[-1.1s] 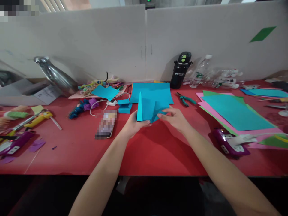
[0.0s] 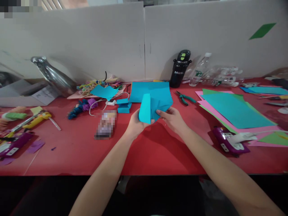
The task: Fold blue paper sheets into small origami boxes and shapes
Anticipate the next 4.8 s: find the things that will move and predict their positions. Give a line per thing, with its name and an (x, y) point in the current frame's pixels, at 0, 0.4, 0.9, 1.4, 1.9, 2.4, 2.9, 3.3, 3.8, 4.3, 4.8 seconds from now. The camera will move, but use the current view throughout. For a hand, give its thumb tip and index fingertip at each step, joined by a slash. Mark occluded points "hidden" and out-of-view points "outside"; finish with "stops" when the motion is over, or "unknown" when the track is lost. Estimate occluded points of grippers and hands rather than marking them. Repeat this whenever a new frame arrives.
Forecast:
creased blue paper strip: (150, 111) (151, 111) (150, 109) (157, 131) (160, 147) (161, 148) (159, 147) (159, 136) (159, 136) stops
left hand: (156, 120)/(150, 109) (155, 119)/(149, 110) (153, 117)/(147, 108) (128, 117)/(155, 114) (156, 127)/(155, 120) (155, 121)/(154, 120) (154, 119)/(153, 120) (147, 113)/(145, 115) (144, 112)/(144, 113) stops
right hand: (158, 111)/(158, 110) (157, 110)/(157, 110) (163, 107)/(164, 108) (163, 112)/(159, 112) (156, 122)/(151, 115) (156, 123)/(150, 117) (157, 118)/(151, 114) (159, 115)/(155, 110) (158, 120)/(149, 115) (160, 123)/(147, 119) (160, 124)/(148, 120)

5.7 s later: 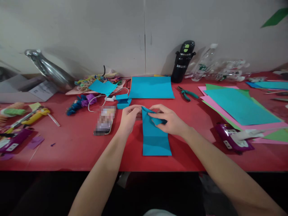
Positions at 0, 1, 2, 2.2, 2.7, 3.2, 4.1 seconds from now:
creased blue paper strip: (156, 134) (157, 135) (158, 133) (160, 132) (166, 135) (164, 134) (160, 135)
left hand: (142, 108)/(144, 108) (146, 106)/(146, 109) (143, 105)/(143, 109) (141, 104)/(141, 110) (147, 111)/(146, 120) (139, 102)/(141, 115) (141, 105)/(140, 114)
right hand: (158, 122)/(147, 116) (153, 122)/(145, 116) (152, 115)/(153, 116) (153, 114)/(155, 115) (157, 118)/(158, 119) (156, 117)/(158, 119) (155, 118)/(156, 120)

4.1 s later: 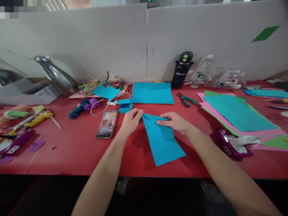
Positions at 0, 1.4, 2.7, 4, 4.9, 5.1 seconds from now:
creased blue paper strip: (162, 139) (161, 153) (159, 153) (156, 150) (145, 131) (154, 139)
left hand: (144, 110)/(143, 118) (153, 117)/(151, 126) (156, 119)/(152, 125) (154, 117)/(152, 122) (134, 107)/(133, 111) (148, 112)/(146, 116)
right hand: (157, 122)/(158, 124) (153, 127)/(161, 131) (152, 127)/(159, 130) (153, 120)/(160, 127) (164, 108)/(161, 113) (157, 115)/(154, 119)

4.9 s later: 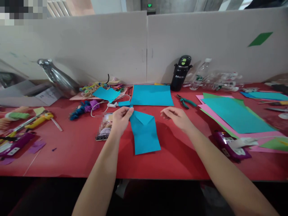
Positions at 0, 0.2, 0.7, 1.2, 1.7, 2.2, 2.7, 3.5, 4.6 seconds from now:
creased blue paper strip: (145, 133) (154, 141) (159, 147) (156, 141) (166, 144) (165, 145) (164, 137) (159, 143) (158, 144)
left hand: (134, 109)/(133, 113) (147, 114)/(146, 118) (152, 120)/(150, 124) (146, 115)/(144, 119) (149, 126)/(148, 131) (147, 126)/(144, 130) (136, 112)/(132, 123) (149, 119)/(148, 122) (145, 123)/(142, 127)
right hand: (164, 110)/(161, 115) (157, 117)/(154, 121) (152, 124)/(156, 129) (155, 121)/(162, 125) (156, 123)/(158, 127) (157, 124)/(161, 127) (162, 117)/(165, 121) (156, 122)/(158, 126) (157, 123)/(159, 126)

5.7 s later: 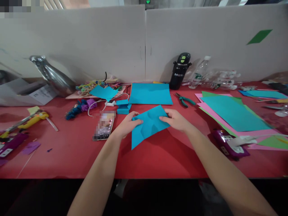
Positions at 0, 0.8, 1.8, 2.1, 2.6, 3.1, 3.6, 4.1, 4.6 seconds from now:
creased blue paper strip: (149, 124) (144, 130) (143, 131) (147, 134) (149, 134) (153, 133) (158, 138) (159, 140) (149, 120)
left hand: (143, 121)/(141, 116) (145, 118)/(144, 117) (145, 113)/(145, 114) (149, 115)/(150, 118) (152, 123)/(150, 115) (151, 121)/(149, 115) (153, 123)/(153, 123) (153, 128)/(155, 117) (141, 113)/(139, 107)
right hand: (158, 117)/(156, 117) (158, 123)/(149, 123) (153, 128)/(149, 116) (150, 126)/(149, 117) (153, 122)/(153, 124) (156, 119)/(155, 118) (155, 119)/(153, 119) (154, 119)/(153, 118) (159, 115)/(158, 109)

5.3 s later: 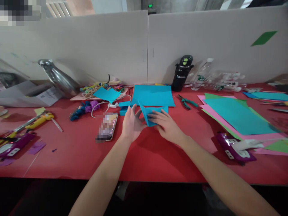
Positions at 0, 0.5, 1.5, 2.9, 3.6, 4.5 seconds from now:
creased blue paper strip: (151, 114) (154, 105) (155, 106) (153, 110) (154, 111) (157, 108)
left hand: (132, 106)/(139, 103) (147, 120)/(144, 116) (147, 115)/(147, 111) (146, 126)/(147, 106) (149, 124)/(148, 107) (153, 126)/(151, 109)
right hand: (158, 125)/(148, 122) (165, 117)/(157, 113) (158, 117)/(160, 116) (156, 122)/(157, 120) (158, 129)/(156, 125) (159, 115)/(162, 116)

